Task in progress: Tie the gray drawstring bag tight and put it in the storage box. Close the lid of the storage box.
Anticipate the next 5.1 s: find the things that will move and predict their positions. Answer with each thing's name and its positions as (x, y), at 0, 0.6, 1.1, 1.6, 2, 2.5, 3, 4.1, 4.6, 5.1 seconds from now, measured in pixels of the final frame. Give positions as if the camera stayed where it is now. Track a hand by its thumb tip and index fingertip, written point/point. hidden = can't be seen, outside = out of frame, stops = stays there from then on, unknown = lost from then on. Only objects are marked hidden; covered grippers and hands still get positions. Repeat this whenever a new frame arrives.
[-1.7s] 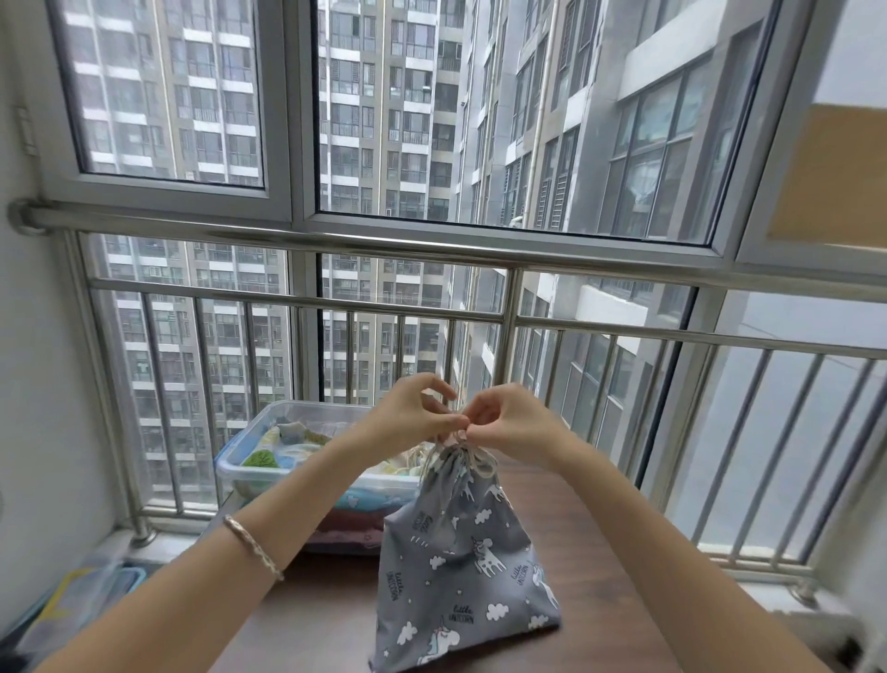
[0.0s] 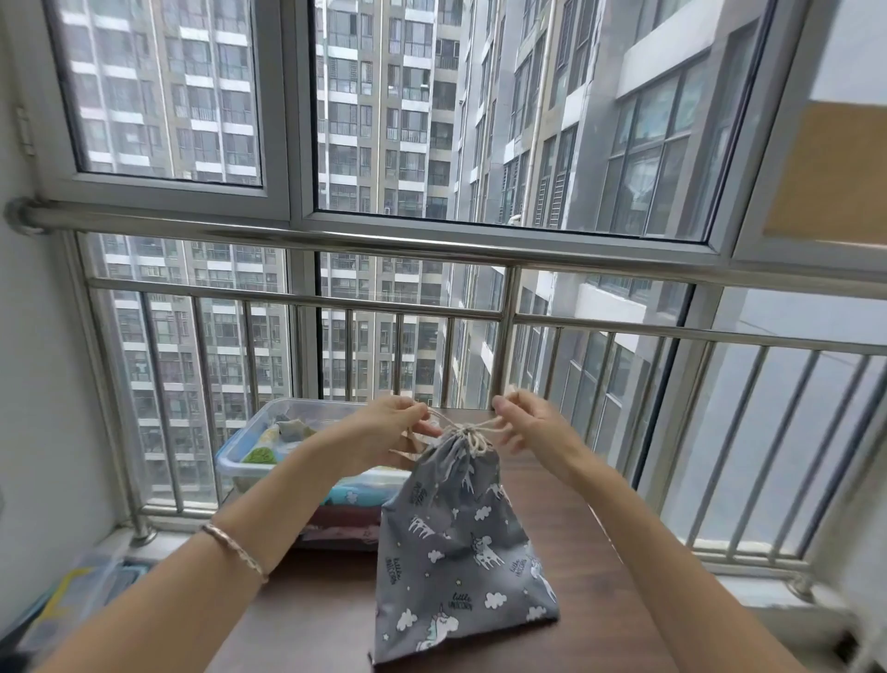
gray unicorn-print drawstring bag: (457, 555) (484, 483) (427, 414) (376, 392) (367, 441) (348, 439) (355, 459) (382, 465) (380, 462) (372, 461)
clear box lid with blue handle: hidden hidden hidden hidden hidden hidden hidden hidden (293, 432) (310, 412)
left hand: (429, 412)/(436, 429) (448, 428)/(464, 432) (430, 427)/(441, 442) (331, 381)/(329, 375) (317, 434)/(321, 398) (329, 467)/(348, 431) (320, 473)/(354, 445) (277, 430)/(277, 437) (295, 468)/(288, 476) (303, 420)/(288, 418)
right hand: (489, 397)/(492, 425) (487, 351)/(488, 337) (474, 265)/(465, 237) (483, 336)/(483, 306) (454, 443)/(440, 431) (377, 447)/(396, 460) (404, 468)/(413, 463) (427, 443)/(427, 444) (436, 449)/(438, 457) (383, 456)/(396, 462)

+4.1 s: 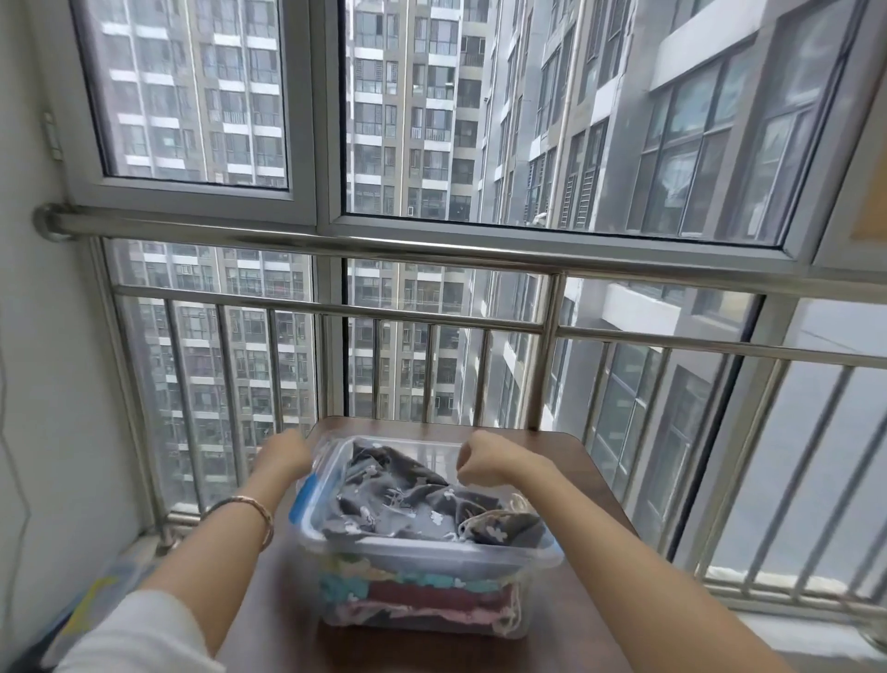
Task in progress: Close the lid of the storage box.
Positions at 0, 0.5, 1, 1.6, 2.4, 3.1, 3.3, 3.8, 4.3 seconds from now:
clear box lid with blue handle: hidden (318, 455) (335, 437) (383, 370) (446, 414) (428, 489) stops
left hand: (301, 457)/(300, 466) (319, 497)/(311, 505) (329, 447)/(312, 445) (316, 380)/(305, 371) (359, 400)/(336, 335) (341, 476)/(331, 437) (341, 469)/(309, 477) (324, 463)/(332, 456) (342, 427)/(292, 391)
right hand: (467, 482)/(467, 481) (479, 490)/(480, 498) (419, 498)/(432, 504) (431, 415)/(433, 419) (551, 396)/(546, 419) (540, 490)/(533, 498) (539, 487)/(538, 477) (542, 476)/(554, 446) (538, 469)/(569, 460)

